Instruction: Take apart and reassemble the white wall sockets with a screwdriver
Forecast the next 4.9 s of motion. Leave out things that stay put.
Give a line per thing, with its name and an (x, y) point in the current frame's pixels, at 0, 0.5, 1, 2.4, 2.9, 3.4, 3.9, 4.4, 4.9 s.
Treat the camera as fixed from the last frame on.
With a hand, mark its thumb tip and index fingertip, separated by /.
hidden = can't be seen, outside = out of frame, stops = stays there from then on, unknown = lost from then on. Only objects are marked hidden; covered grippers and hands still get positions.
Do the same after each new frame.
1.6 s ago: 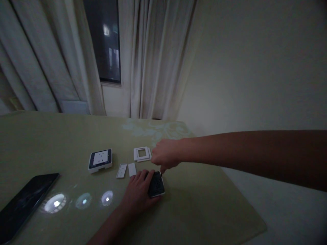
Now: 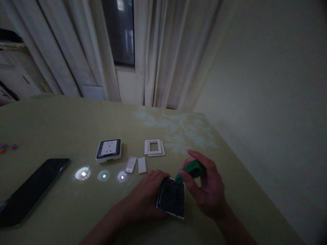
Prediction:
green-handled screwdriver: (183, 176) (185, 176) (185, 177) (186, 179) (181, 178) (174, 183) (174, 173) (174, 170) (172, 177)
white switch box with black inner plate: (171, 197) (171, 198) (171, 198) (172, 198) (172, 198) (172, 196) (172, 190) (168, 194) (169, 196)
left hand: (170, 215)/(174, 184) (170, 215)/(173, 183) (168, 214)/(173, 184) (170, 216)/(173, 183) (171, 213)/(174, 183) (172, 210)/(176, 184) (172, 203)/(171, 184) (175, 212)/(168, 174) (173, 212)/(174, 183)
right hand: (184, 173)/(189, 153) (185, 174)/(191, 154) (186, 176)/(193, 155) (186, 178)/(194, 158) (176, 186)/(179, 161) (174, 188)/(165, 175) (172, 178)/(166, 159) (167, 180)/(165, 161) (167, 188)/(161, 164)

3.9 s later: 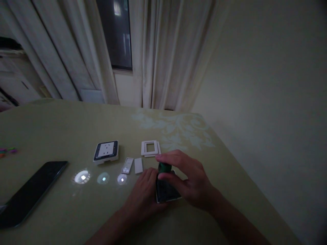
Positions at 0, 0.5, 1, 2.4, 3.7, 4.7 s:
green-handled screwdriver: (164, 170) (164, 167) (162, 174) (176, 183) (183, 179) (178, 182)
white switch box with black inner plate: (168, 189) (164, 193) (164, 195) hidden hidden (176, 193)
left hand: (168, 202)/(167, 183) (170, 211)/(164, 173) (168, 210)/(169, 182) unknown
right hand: (162, 175)/(156, 158) (158, 177)/(155, 159) (158, 184)/(151, 162) (180, 187)/(174, 171) (184, 183)/(189, 169) (184, 186)/(184, 178)

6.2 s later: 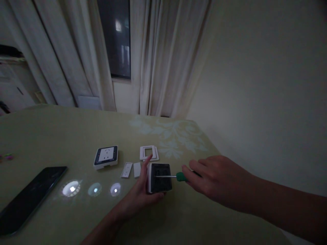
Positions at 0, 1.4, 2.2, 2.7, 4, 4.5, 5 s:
green-handled screwdriver: (180, 177) (182, 193) (179, 192) (181, 186) (177, 171) (174, 167) (167, 166)
white switch box with black inner plate: (159, 178) (151, 181) (142, 177) (147, 179) (164, 187) stops
left hand: (162, 189)/(152, 156) (141, 165)/(151, 159) (134, 174)/(139, 156) (138, 166)/(147, 158) (163, 185)/(160, 169) (167, 205)/(165, 177) (168, 204)/(165, 178)
right hand: (192, 173)/(191, 177) (205, 216)/(189, 201) (181, 200)/(189, 204) (184, 190)/(183, 183) (172, 177)/(175, 158) (169, 167)/(169, 149) (164, 167)/(161, 150)

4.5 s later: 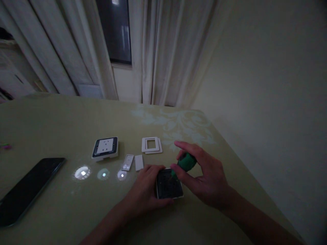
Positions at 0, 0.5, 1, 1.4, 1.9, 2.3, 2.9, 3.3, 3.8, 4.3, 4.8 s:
green-handled screwdriver: (181, 167) (173, 165) (169, 173) (164, 170) (164, 172) (164, 174) (169, 162) (167, 162) (170, 166) (167, 168) (166, 168)
left hand: (171, 201)/(169, 172) (172, 200)/(170, 173) (172, 200)/(169, 180) (171, 201)/(170, 174) unknown
right hand: (175, 166)/(175, 145) (168, 165)/(165, 146) (164, 179)/(164, 176) (161, 162)/(165, 165) (162, 175)/(168, 179) (165, 169)/(163, 170) (160, 162)/(160, 156) (161, 166)/(157, 154) (165, 156)/(169, 157) (163, 170)/(152, 157) (164, 161)/(158, 149)

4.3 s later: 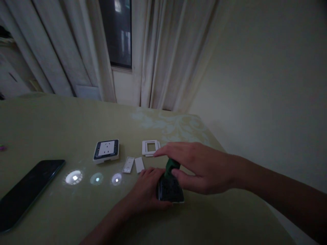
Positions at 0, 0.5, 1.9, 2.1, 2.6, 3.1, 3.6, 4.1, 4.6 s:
green-handled screwdriver: (170, 169) (169, 170) (173, 164) (177, 169) (173, 167) (179, 171) (178, 167) (179, 163) (198, 166)
left hand: (169, 207)/(170, 178) (169, 207)/(169, 176) (169, 206)/(169, 176) (169, 206)/(170, 175) (164, 177)/(169, 179) (173, 183)/(170, 176) (171, 181)/(170, 170) (166, 180)/(169, 173) (162, 182)/(165, 183)
right hand: (167, 171)/(156, 159) (168, 162)/(160, 152) (171, 168)/(164, 157) (176, 169)/(162, 154) (169, 166)/(166, 145) (165, 176)/(171, 141) (163, 168)/(167, 142) (171, 157)/(173, 140) (198, 151)/(201, 140)

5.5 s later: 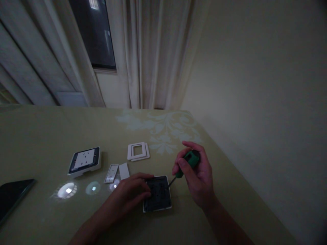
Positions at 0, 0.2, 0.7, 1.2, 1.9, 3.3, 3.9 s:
green-handled screwdriver: (182, 169) (182, 173) (178, 174) (180, 177) (176, 188) (175, 182) (174, 185)
left hand: (148, 191)/(149, 194) (148, 192)/(149, 192) (168, 208)/(171, 182) (163, 213)/(171, 185) (162, 217)/(170, 188) (162, 222)/(172, 189) (161, 220)/(172, 188)
right hand: (180, 159)/(183, 146) (175, 171)/(174, 153) (169, 183)/(173, 162) (180, 182)/(177, 158) (176, 201)/(170, 172) (168, 178)/(181, 174) (167, 181)/(178, 177)

